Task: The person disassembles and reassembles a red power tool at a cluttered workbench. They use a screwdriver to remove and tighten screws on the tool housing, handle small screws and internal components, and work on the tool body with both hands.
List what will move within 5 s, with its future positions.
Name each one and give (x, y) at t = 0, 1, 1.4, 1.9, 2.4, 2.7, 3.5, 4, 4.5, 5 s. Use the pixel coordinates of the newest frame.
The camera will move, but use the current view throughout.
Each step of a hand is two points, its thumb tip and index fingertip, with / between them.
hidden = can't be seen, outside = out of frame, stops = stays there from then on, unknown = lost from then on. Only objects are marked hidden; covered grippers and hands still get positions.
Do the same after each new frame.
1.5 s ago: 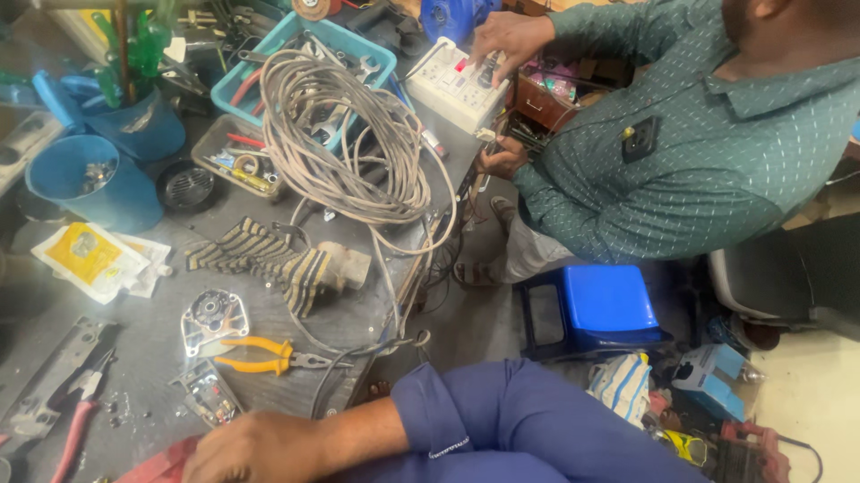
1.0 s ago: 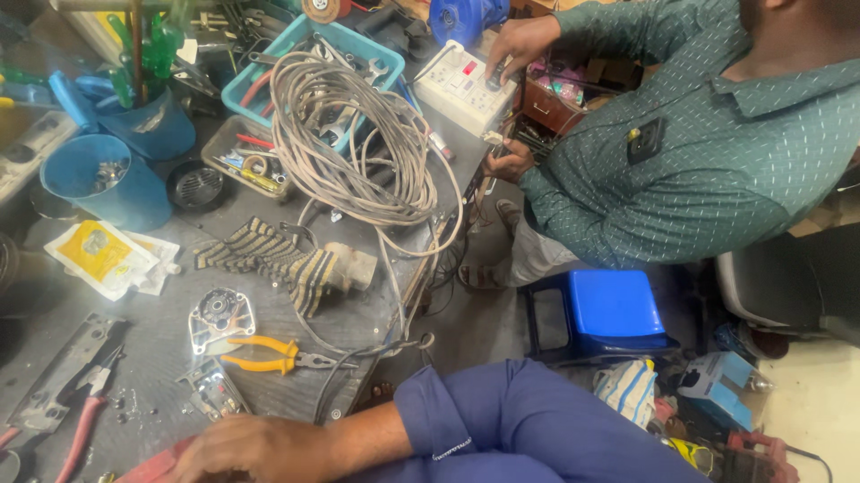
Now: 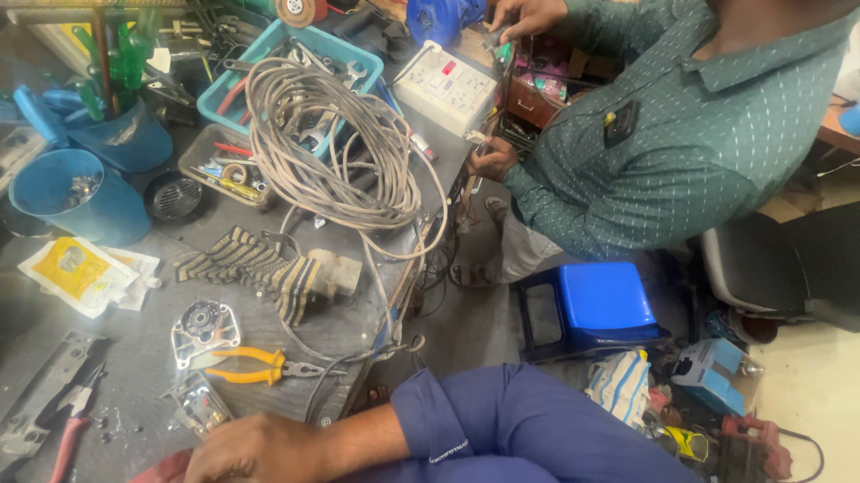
red-handled long screwdriver: hidden outside (236, 437) (231, 442) (168, 458) outside outside outside outside outside
dark gray power cord: (331, 368) (331, 368) (331, 368) (331, 368) (318, 373) (304, 374) (307, 372) (290, 378) (267, 406) outside
left hand: (202, 435)/(197, 415) (207, 460)/(205, 441) (230, 475)/(210, 474) (214, 482)/(206, 468) (195, 468)/outside outside outside outside outside outside
right hand: outside/(208, 482) (243, 474)/outside outside/(195, 475) (209, 465)/(176, 472) outside/(274, 464) (256, 466)/(223, 452) (252, 452)/(232, 446) (230, 475)/(223, 449) (228, 482)/(228, 470) outside

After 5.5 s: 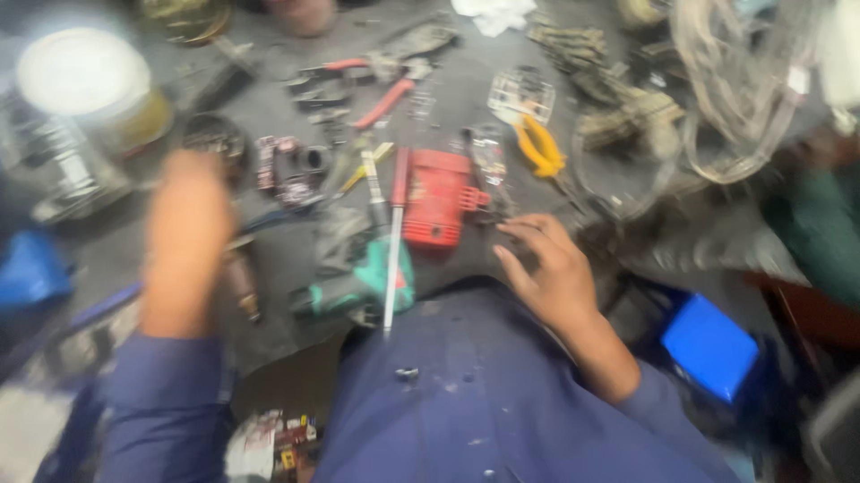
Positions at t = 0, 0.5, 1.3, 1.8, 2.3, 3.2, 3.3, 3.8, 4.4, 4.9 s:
red-handled long screwdriver: (395, 228) (395, 228) (395, 228) (395, 228) (395, 228) (364, 134) (442, 109) (479, 120) (551, 157) (570, 142)
black handle half with switch: (488, 168) (488, 168) (488, 168) (488, 168) (488, 168) (490, 166) (489, 166) (488, 163) (489, 142) hidden
dark gray power cord: (592, 194) (592, 194) (592, 194) (629, 182) (712, 129) stops
left hand: (217, 182)/(222, 173) (216, 171)/(222, 166) (225, 195)/(222, 204) (240, 182)/(228, 197) (246, 156)/(245, 153) (489, 166)/(489, 162) (517, 147)/(515, 140) (537, 141)/(533, 133) (525, 159)/(544, 146) (524, 165)/(544, 151)
right hand: (499, 254)/(504, 228) (539, 260)/(545, 243) (529, 207)/(534, 192) (517, 228)/(520, 205) (533, 225)/(526, 200) (549, 188)/(544, 170) (549, 190)/(544, 171) (547, 193)/(540, 172) (696, 112)/(659, 70) (712, 59)/(666, 115)

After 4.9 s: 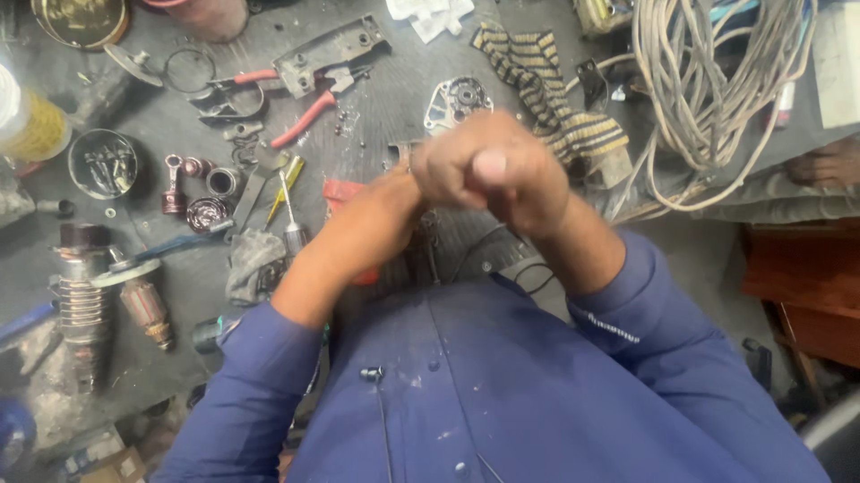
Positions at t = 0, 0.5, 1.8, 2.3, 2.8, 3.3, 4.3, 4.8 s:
red-handled long screwdriver: (468, 184) (473, 174) (478, 212) (480, 213) (460, 193) (464, 210) (459, 190) (457, 184)
red power tool motor housing: (341, 199) (341, 199) (340, 240) (340, 241) (342, 242) (342, 244) (362, 254) (372, 258)
black handle half with switch: hidden hidden (410, 157) (412, 154) (411, 153) (410, 151) (420, 189) (425, 210)
left hand: (411, 210)/(433, 196) (445, 194)/(441, 177) (412, 197)/(406, 186) (426, 202)/(412, 181) (414, 194)/(416, 172) (418, 197)/(411, 181) (482, 246)/(466, 186) (453, 184)/(467, 139)
right hand: (492, 161)/(491, 201) (558, 219)/(474, 161) (529, 210)/(472, 186) (543, 193)/(464, 199) (517, 159)/(446, 210) (524, 166)/(449, 216) (450, 216)/(447, 167) (440, 200)/(451, 185)

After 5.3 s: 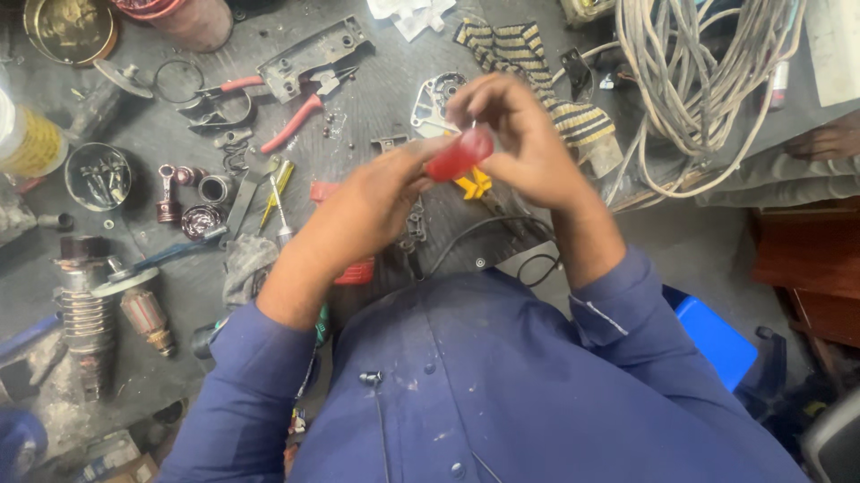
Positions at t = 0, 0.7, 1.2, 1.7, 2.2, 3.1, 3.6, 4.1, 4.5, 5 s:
red-handled long screwdriver: (446, 161) (445, 133) (470, 120) (490, 92) (424, 90) (452, 107) (437, 117) (474, 81) (458, 103) (364, 74)
black handle half with switch: (410, 215) (415, 210) (413, 199) (414, 195) (413, 195) (410, 188) (404, 170) (407, 199) stops
left hand: (425, 187)/(437, 153) (416, 193)/(416, 162) (395, 168)/(412, 154) (404, 160)/(421, 145) (414, 150)/(409, 137) (406, 156)/(404, 136) (382, 164)/(390, 130) (420, 148)/(431, 125) (444, 143)/(421, 117) (386, 112)/(374, 111)
right hand: (465, 164)/(461, 106) (454, 148)/(432, 129) (511, 107)/(470, 118) outside/(515, 24) outside/(427, 51) (497, 32)/(465, 38) (494, 36)/(475, 63) (522, 25)/(469, 84) (433, 123)/(452, 83) (421, 182)/(440, 179)

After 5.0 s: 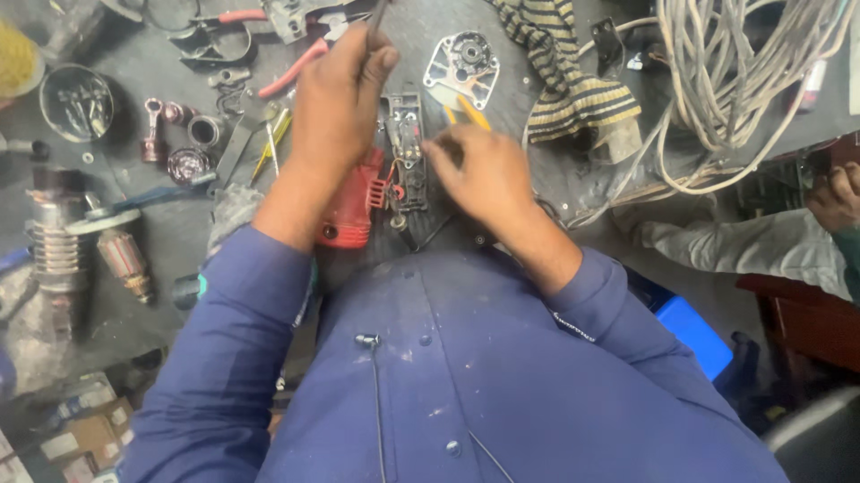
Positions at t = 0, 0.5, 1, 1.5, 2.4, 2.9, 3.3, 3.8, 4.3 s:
red-handled long screwdriver: (376, 20) (400, 42) stops
dark gray power cord: (443, 225) (443, 225) (440, 224) (461, 223) (485, 204) (479, 206) (471, 216) (458, 238) (474, 233)
left hand: (397, 61)/(384, 59) (385, 97)/(383, 60) (390, 120)/(388, 92) (402, 158)/(408, 135) (356, 222)/(373, 193) (355, 225)/(360, 193) (308, 219)/(314, 199) (363, 266)/(366, 249) (367, 259)/(370, 256)
right hand: (426, 146)/(447, 145) (417, 158)/(437, 157) (428, 179)/(441, 174) (484, 206)/(480, 197) (394, 290)/(389, 248) (399, 248)/(395, 256) (426, 241)/(413, 238) (413, 268)/(410, 283) (412, 261)/(411, 279)

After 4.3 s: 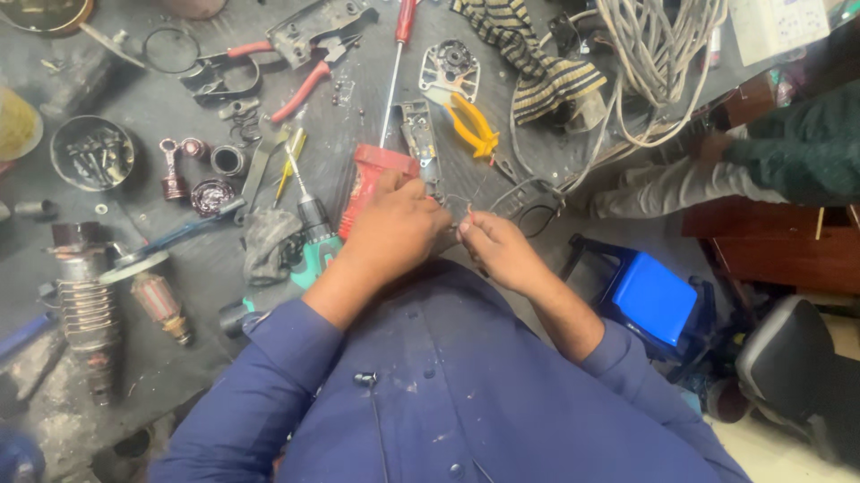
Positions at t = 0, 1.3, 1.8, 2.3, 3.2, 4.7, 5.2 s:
dark gray power cord: (511, 195) (550, 168) (544, 180) (534, 157) (569, 144) (694, 63) hidden
black and beige striped cloth: (535, 64) (535, 64) (535, 64) (535, 64) (535, 64) (535, 64) (602, 19)
left hand: (436, 228)/(436, 227) (551, 225)/(540, 207) (511, 283)/(501, 270) (468, 208)/(474, 181) (564, 186)/(584, 152) (623, 1)/outside (591, 52)/(597, 33)
right hand: (465, 228)/(465, 246) (547, 215)/(551, 238) (550, 251)/(559, 249) (568, 184)/(549, 192) (593, 207)/(607, 181) (640, 40)/(670, 6) unknown

